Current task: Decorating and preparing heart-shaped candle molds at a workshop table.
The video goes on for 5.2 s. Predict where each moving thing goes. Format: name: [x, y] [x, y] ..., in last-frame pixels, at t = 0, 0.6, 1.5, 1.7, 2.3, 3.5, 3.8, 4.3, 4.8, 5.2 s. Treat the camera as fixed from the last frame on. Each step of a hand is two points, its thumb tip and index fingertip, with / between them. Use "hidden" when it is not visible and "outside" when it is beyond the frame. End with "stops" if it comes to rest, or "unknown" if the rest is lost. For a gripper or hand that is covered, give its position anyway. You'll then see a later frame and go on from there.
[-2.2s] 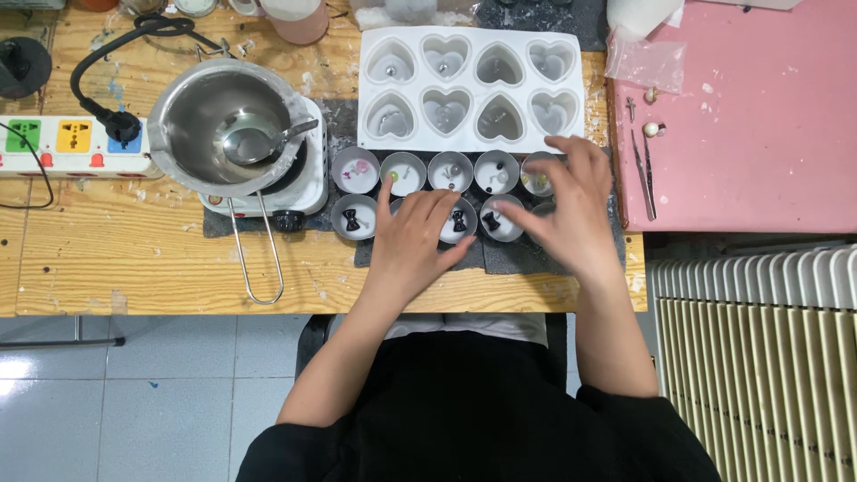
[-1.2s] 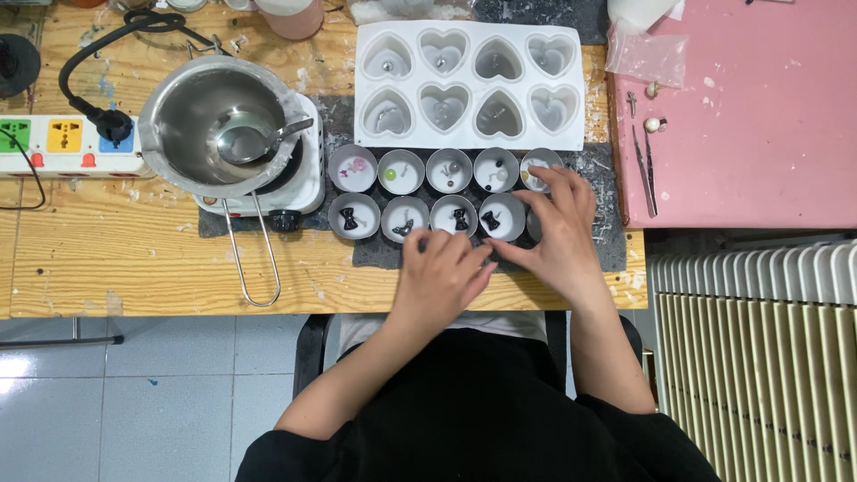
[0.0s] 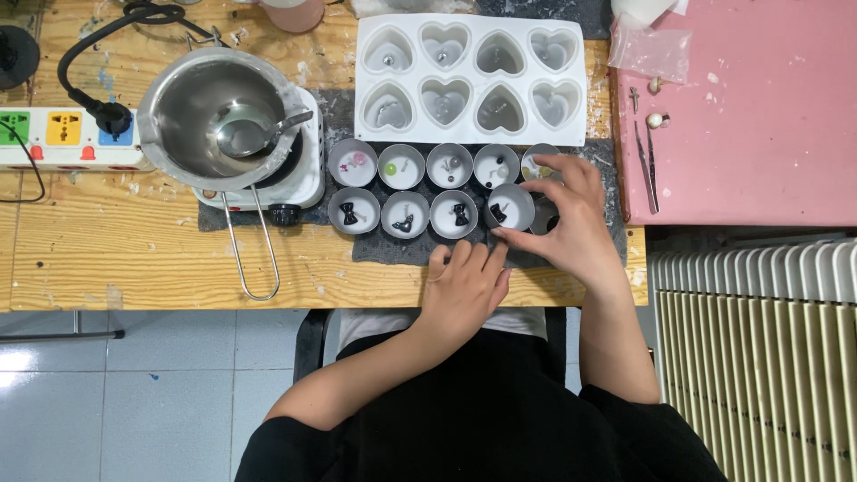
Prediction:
small metal tealight cup with black bow charm: [509, 210] [534, 193] [502, 217] stops
small metal tealight cup with yellow charms: [541, 165] [541, 165] [541, 165] [541, 165] [541, 165] [541, 163] [541, 163] [580, 133] [544, 157] [553, 160]
left hand: [506, 274]/[501, 243] [508, 272]/[493, 234] [469, 252]/[458, 207] [456, 223]/[435, 171] [456, 218]/[439, 169] [541, 212]/[508, 199] [537, 210]/[506, 202] [532, 210]/[501, 202] [527, 205]/[507, 177] [532, 203]/[511, 170]
right hand: [501, 234]/[522, 190] [527, 219]/[552, 176] [490, 246]/[519, 199] [488, 248]/[523, 187] [486, 232]/[493, 179] [556, 152]/[559, 148] [554, 151]/[557, 148] [595, 120]/[595, 114] [557, 149]/[559, 144] [567, 151]/[570, 146]

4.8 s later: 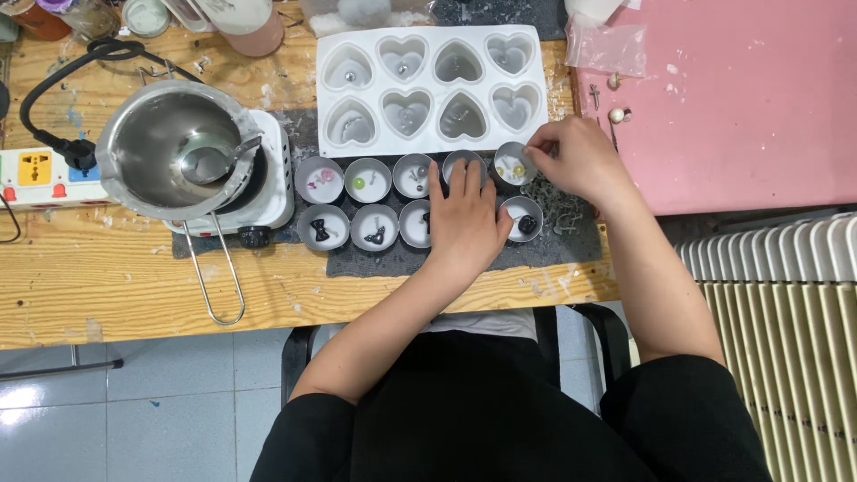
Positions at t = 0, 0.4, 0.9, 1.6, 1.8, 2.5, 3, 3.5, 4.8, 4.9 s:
small metal tealight cup with yellow charms: [514, 163] [523, 165] [532, 176] [551, 159] [551, 167] [547, 170] [548, 172] [544, 169] [530, 167] [523, 167]
left hand: [504, 210]/[482, 184] [508, 208]/[484, 177] [499, 195]/[502, 191] [493, 187]/[491, 181] [497, 173]/[496, 175] [495, 164]/[492, 173] [492, 164]/[490, 172] [488, 164]/[490, 169] [507, 156]/[503, 157] [503, 151]/[499, 151]
right hand: [529, 153]/[531, 149] [538, 155]/[541, 149] [547, 162]/[547, 152] [572, 152]/[577, 144] [569, 158]/[573, 154] [567, 161]/[571, 159] [568, 163]/[573, 159] [564, 161]/[565, 158] [549, 155]/[552, 151] [542, 156]/[545, 152]

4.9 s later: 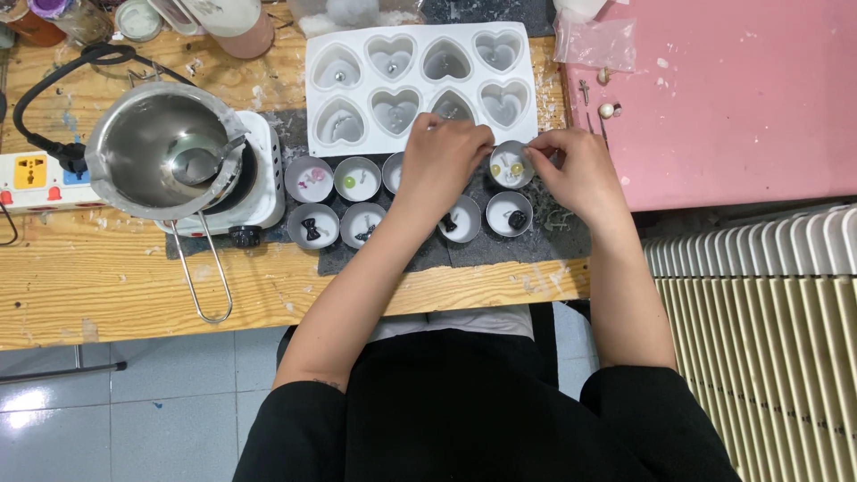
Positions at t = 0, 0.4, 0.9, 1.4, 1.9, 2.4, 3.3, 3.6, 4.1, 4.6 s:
small metal tealight cup with yellow charms: [510, 165] [498, 172] [497, 169] [495, 169] [494, 168] [493, 169] hidden hidden [485, 177] [485, 177]
left hand: [488, 148]/[484, 148] [409, 170]/[401, 167] [110, 150]/[104, 136] [157, 148]/[147, 139] [423, 220]/[417, 196] [467, 208]/[451, 157] [474, 215]/[469, 161] [414, 213]/[383, 158] [401, 218]/[367, 164] [405, 262]/[401, 230]
right hand: [529, 153]/[531, 149] [514, 164]/[518, 157] [512, 159]/[517, 153] [512, 160]/[516, 152] [511, 160]/[512, 151] [511, 159]/[512, 153] [478, 205]/[478, 155] [448, 221]/[446, 161] [424, 237]/[417, 176] [422, 245]/[410, 196]

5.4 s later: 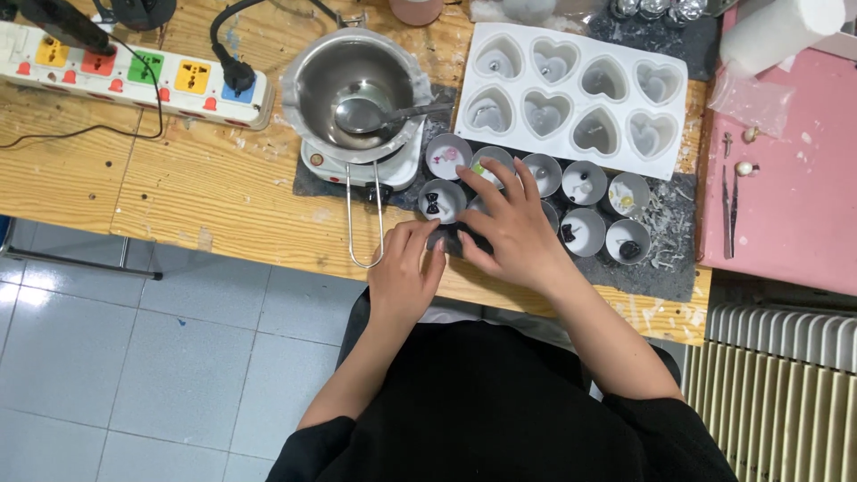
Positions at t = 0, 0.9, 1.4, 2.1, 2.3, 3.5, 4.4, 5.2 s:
left hand: [443, 247]/[436, 222] [437, 245]/[423, 211] [437, 246]/[422, 211] [440, 248]/[428, 217] [446, 247]/[437, 215] [509, 204]/[484, 163] [516, 216]/[490, 172] [545, 217]/[529, 173]
right hand: [462, 238]/[464, 220] [452, 236]/[443, 206] [469, 226]/[452, 199] [517, 196]/[495, 165] [547, 190]/[530, 157] [571, 237]/[560, 211] [576, 232]/[565, 207] [599, 229]/[596, 199]

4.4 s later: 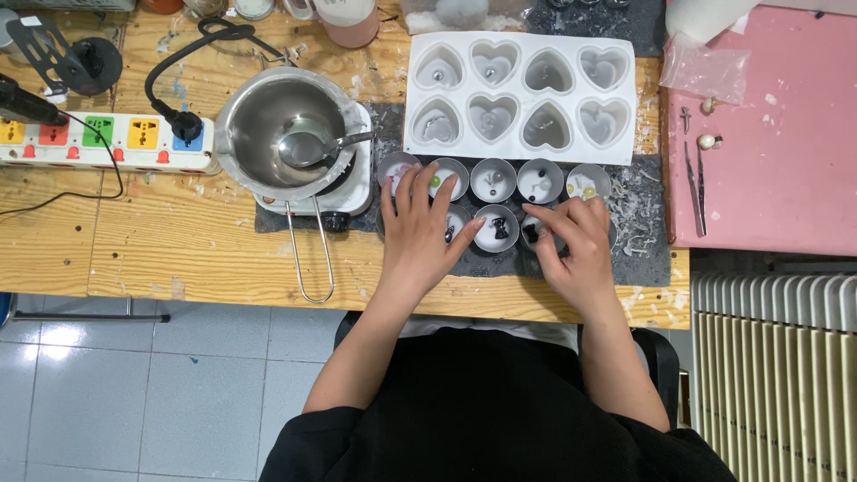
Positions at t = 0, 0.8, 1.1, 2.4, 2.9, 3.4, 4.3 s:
white silicone heart mold tray: [520, 96] [520, 96] [520, 96] [520, 96] [528, 75] stops
left hand: [482, 223]/[451, 182] [512, 219]/[492, 177] [513, 220]/[491, 174] [541, 179]/[524, 137] stops
right hand: [543, 232]/[527, 209] [567, 226]/[558, 196] [544, 220]/[538, 186] [626, 130]/[635, 132] [633, 126]/[641, 123] stops

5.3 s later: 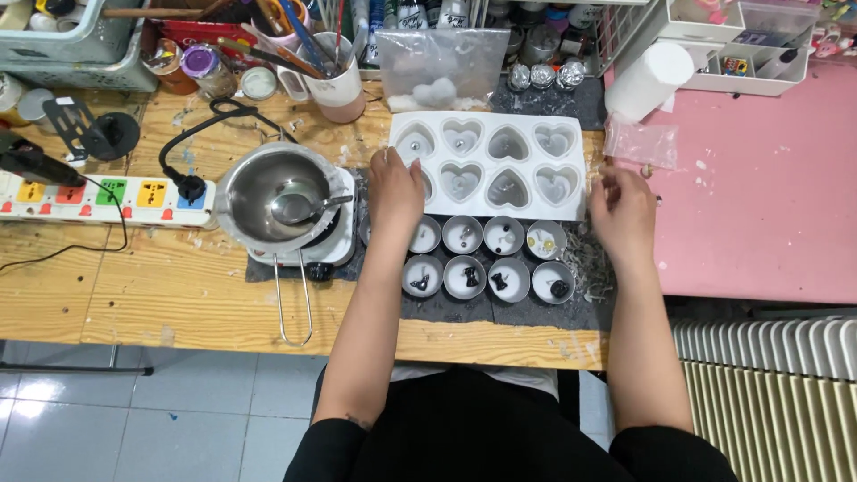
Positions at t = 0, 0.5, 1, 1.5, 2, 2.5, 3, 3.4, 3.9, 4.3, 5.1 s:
left hand: [417, 164]/[393, 151] [387, 146]/[384, 139] [384, 146]/[384, 133] [382, 144]/[385, 135] [396, 153]/[388, 138] [444, 183]/[439, 161] [463, 216]/[451, 186] [464, 229]/[452, 198] [469, 248]/[457, 221] stops
right hand: [596, 184]/[601, 174] [580, 156]/[586, 151] [583, 157]/[588, 146] [582, 159]/[586, 145] [582, 160]/[586, 146] [585, 163]/[586, 149] [584, 168]/[586, 153] [581, 182]/[591, 161] [558, 211]/[538, 189] [548, 210]/[544, 197] [545, 214]/[546, 208]

